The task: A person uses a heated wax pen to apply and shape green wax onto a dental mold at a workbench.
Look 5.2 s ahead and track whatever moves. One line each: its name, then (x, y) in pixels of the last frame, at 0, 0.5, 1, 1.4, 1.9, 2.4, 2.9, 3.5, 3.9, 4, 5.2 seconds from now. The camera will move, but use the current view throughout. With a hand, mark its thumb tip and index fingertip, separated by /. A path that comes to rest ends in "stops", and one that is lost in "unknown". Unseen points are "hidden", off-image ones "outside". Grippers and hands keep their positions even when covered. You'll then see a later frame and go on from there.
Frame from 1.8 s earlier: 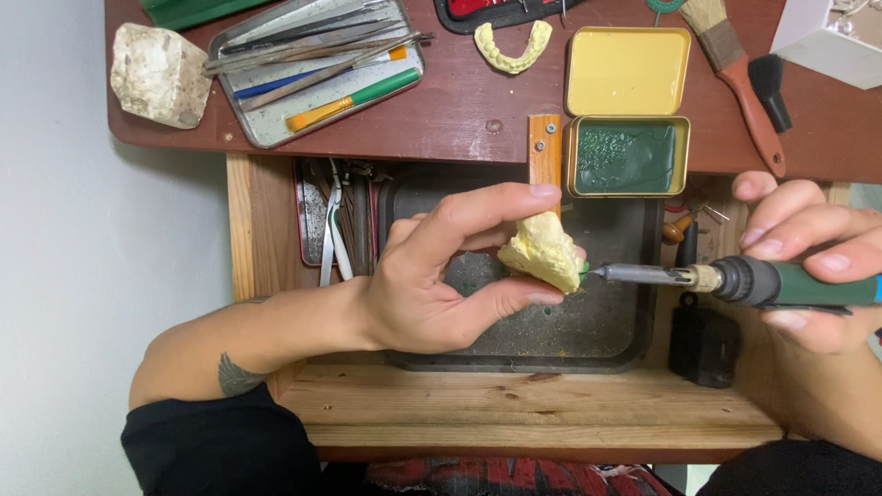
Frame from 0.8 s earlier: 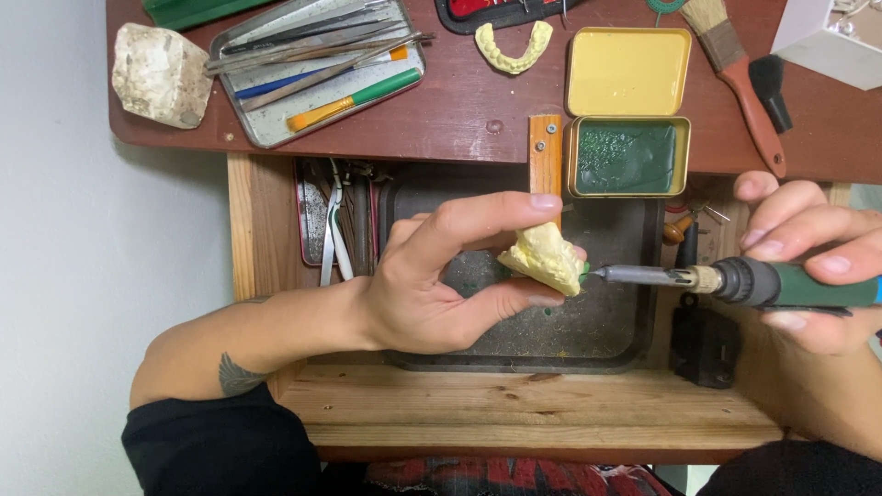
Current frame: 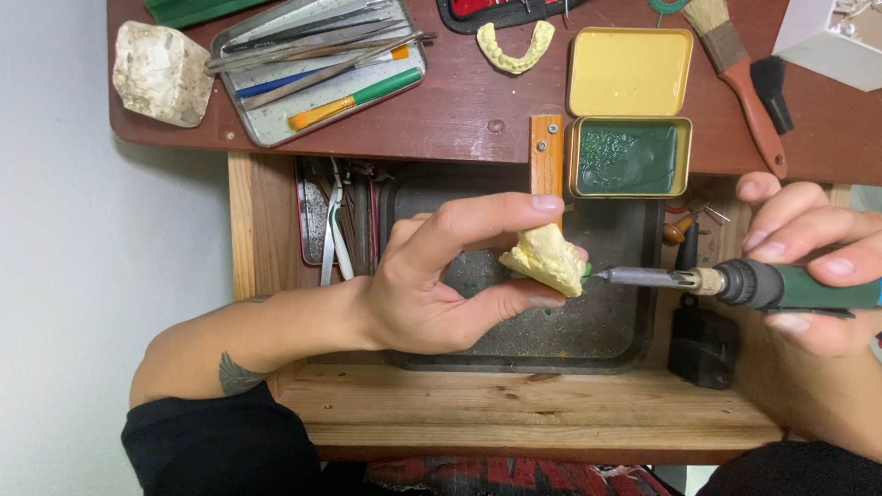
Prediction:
yellow plaster dental mold with green wax tooth: (547, 260) (546, 262) (533, 282) (532, 289) (535, 287) (524, 299) (508, 325) (475, 330) (482, 322) (484, 325) (508, 294)
green-handled heated wax pen: (748, 282) (778, 270) (815, 222) (817, 218) (823, 213) (822, 212) (819, 211) (818, 208) (821, 209) (821, 208) (744, 183)
left hand: (561, 299)/(544, 209) (562, 300)/(540, 218) (545, 308)/(505, 261) (547, 317)/(495, 276) (528, 310)/(505, 273) (505, 304)/(500, 259) (486, 302)/(500, 269) (471, 441)/(476, 276) (509, 405)/(485, 268) (510, 406)/(487, 271) (535, 382)/(504, 253)
right hand: (775, 319)/(827, 273) (803, 312)/(855, 263) (835, 270)/(881, 213) (838, 267)/outside (840, 261)/outside (842, 257)/outside (841, 261)/outside (838, 256)/outside (839, 254)/(876, 201) (839, 256)/(874, 201) (793, 211)/(817, 171)

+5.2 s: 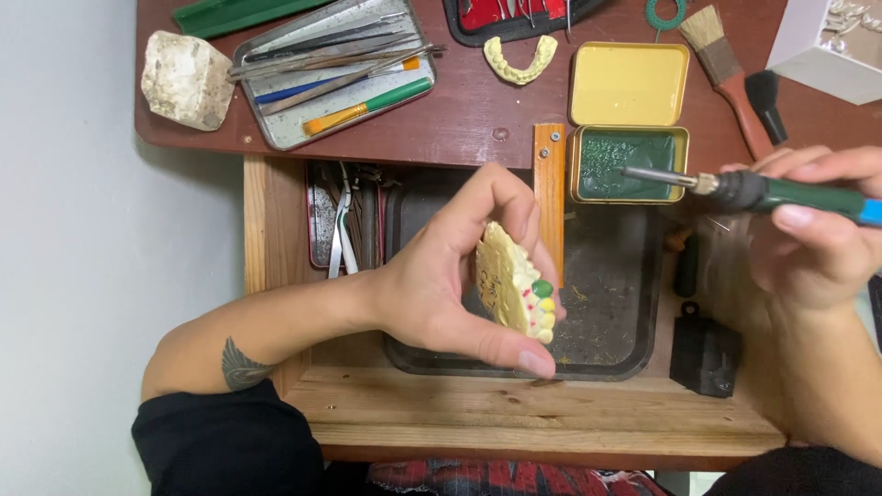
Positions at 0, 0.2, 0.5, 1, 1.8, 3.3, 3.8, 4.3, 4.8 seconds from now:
yellow plaster dental mold with green wax tooth: (513, 282) (530, 237) (522, 215) (525, 192) (551, 233) (547, 285) (550, 291) stops
green-handled heated wax pen: (740, 190) (721, 171) (707, 170) (703, 170) (797, 234) (760, 287) (735, 313) stops
left hand: (538, 365)/(510, 244) (546, 278)/(506, 207) (545, 237)/(520, 204) (520, 186)/(525, 121) (533, 235)/(553, 195) (544, 281)/(545, 266) (529, 287)/(544, 285) stops
right hand: (788, 216)/(810, 178) (759, 185)/(788, 165) (741, 179)/(775, 163) (736, 179)/(770, 165) (824, 276)/(856, 219) (786, 327)/(840, 277) (763, 347)/(808, 299) stops

